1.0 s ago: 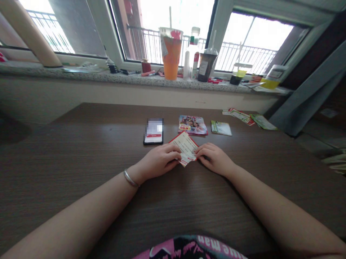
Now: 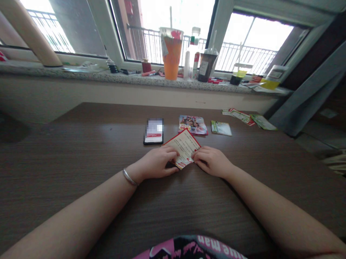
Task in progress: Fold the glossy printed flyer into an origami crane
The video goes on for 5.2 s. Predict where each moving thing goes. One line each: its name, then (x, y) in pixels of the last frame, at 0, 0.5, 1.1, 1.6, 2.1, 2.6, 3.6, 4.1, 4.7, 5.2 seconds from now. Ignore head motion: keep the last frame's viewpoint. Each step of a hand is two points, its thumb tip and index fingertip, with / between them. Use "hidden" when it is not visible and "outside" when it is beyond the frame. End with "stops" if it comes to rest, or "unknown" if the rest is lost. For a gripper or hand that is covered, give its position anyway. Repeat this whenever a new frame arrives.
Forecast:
left hand: (178, 170)/(175, 165) (185, 165)/(177, 165) (178, 154)/(174, 159) (176, 155)/(171, 160) (174, 155)/(170, 158) (173, 154)/(171, 157) (178, 160)/(180, 160) (176, 159)/(180, 156) (176, 160)/(181, 156) (177, 162)/(180, 158)
right hand: (196, 161)/(195, 164) (196, 162)/(195, 164) (194, 160)/(194, 161) (193, 161)/(192, 161) (192, 163)/(190, 162) (191, 162)/(189, 161) (194, 158)/(190, 157) stops

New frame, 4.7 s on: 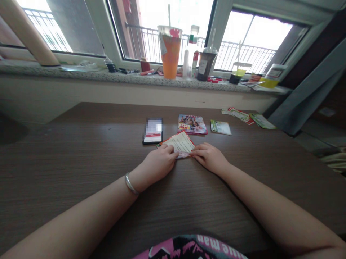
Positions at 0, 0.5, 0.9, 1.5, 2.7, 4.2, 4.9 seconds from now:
left hand: (175, 159)/(180, 155) (176, 161)/(179, 157) (180, 164)/(186, 155) (181, 166)/(188, 156) (184, 173)/(189, 159) stops
right hand: (193, 156)/(189, 157) (192, 156)/(189, 157) (193, 156)/(190, 156) (193, 157)/(189, 156) (190, 159)/(190, 157) (196, 154)/(199, 152) (202, 150)/(202, 151)

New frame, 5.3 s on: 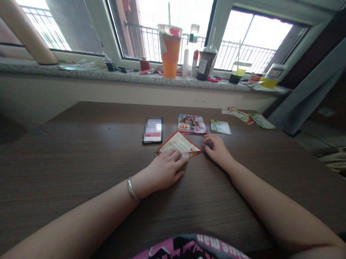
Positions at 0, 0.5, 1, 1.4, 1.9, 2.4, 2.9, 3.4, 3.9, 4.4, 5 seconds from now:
glossy printed flyer sheet: (178, 145) (180, 144) (182, 145) (182, 146) (182, 147) (182, 146) (185, 145) (192, 156) (186, 155) (184, 152) (185, 151)
left hand: (183, 172)/(190, 158) (184, 170)/(191, 156) (179, 166)/(184, 162) (175, 165)/(178, 167) (169, 165)/(173, 168) (172, 167)/(174, 167) (179, 167)/(185, 159) (182, 172)/(185, 165) (180, 160)/(177, 160) (182, 165)/(181, 151) (179, 159)/(183, 151)
right hand: (206, 146)/(203, 144) (195, 158)/(190, 160) (195, 158)/(192, 160) (196, 159)/(192, 160) (197, 159)/(193, 160) (197, 159)/(192, 160) (200, 152)/(193, 151) (201, 153)/(194, 152) (197, 158)/(192, 158) (196, 161)/(190, 158) (194, 164)/(189, 160)

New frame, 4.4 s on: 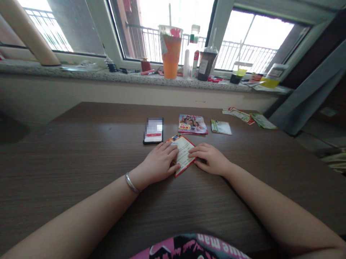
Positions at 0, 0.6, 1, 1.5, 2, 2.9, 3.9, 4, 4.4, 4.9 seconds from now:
glossy printed flyer sheet: (183, 153) (185, 152) (187, 154) (194, 151) (196, 150) (197, 151) (197, 150) (196, 149) (199, 146) (199, 148)
left hand: (181, 166)/(180, 152) (178, 160)/(183, 152) (179, 163)/(183, 157) (180, 170)/(189, 157) (180, 175)/(190, 156) (181, 176)/(190, 157) (179, 173)/(191, 161) stops
right hand: (196, 162)/(189, 159) (193, 165)/(188, 161) (192, 167)/(192, 166) (194, 159)/(194, 162) (197, 153)/(198, 155) (197, 152)/(201, 153) (198, 151)/(202, 151) (194, 155)/(198, 155) stops

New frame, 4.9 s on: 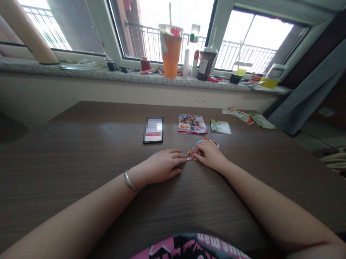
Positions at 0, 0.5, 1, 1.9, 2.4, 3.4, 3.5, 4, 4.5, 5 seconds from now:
glossy printed flyer sheet: (198, 146) (198, 145) (199, 146) (207, 148) (204, 144) (199, 144) (196, 145) (192, 146) stops
left hand: (181, 171)/(190, 160) (181, 165)/(186, 162) (180, 166)/(183, 164) (182, 168)/(187, 165) (180, 166)/(183, 165) (181, 170)/(191, 164) stops
right hand: (193, 155)/(196, 155) (193, 157)/(196, 157) (192, 161)/(193, 160) (191, 160)/(195, 161) (191, 157)/(194, 159) (189, 159)/(193, 159) (189, 158)/(194, 156) (195, 148)/(195, 138) (199, 145)/(200, 145) (200, 145)/(200, 145)

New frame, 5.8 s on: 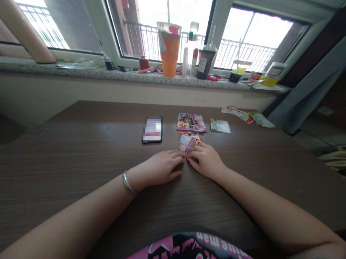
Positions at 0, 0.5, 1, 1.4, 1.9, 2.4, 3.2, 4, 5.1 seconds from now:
glossy printed flyer sheet: (189, 143) (188, 143) (187, 144) (188, 144) (189, 144) (189, 145) (190, 145) (183, 152) (186, 160)
left hand: (182, 174)/(187, 163) (181, 169)/(184, 168) (179, 168)/(182, 168) (179, 167)/(182, 168) (178, 168)/(182, 169) (178, 167)/(182, 169) (183, 170)/(183, 171) (183, 180)/(182, 149) (179, 167)/(185, 155)
right hand: (189, 159)/(188, 160) (185, 160)/(190, 156) (186, 157)/(193, 150) (191, 152)/(197, 147) (195, 148)/(201, 143) (199, 144)/(203, 143) (208, 140)/(204, 141) (190, 154)/(187, 143) (194, 160)/(194, 157)

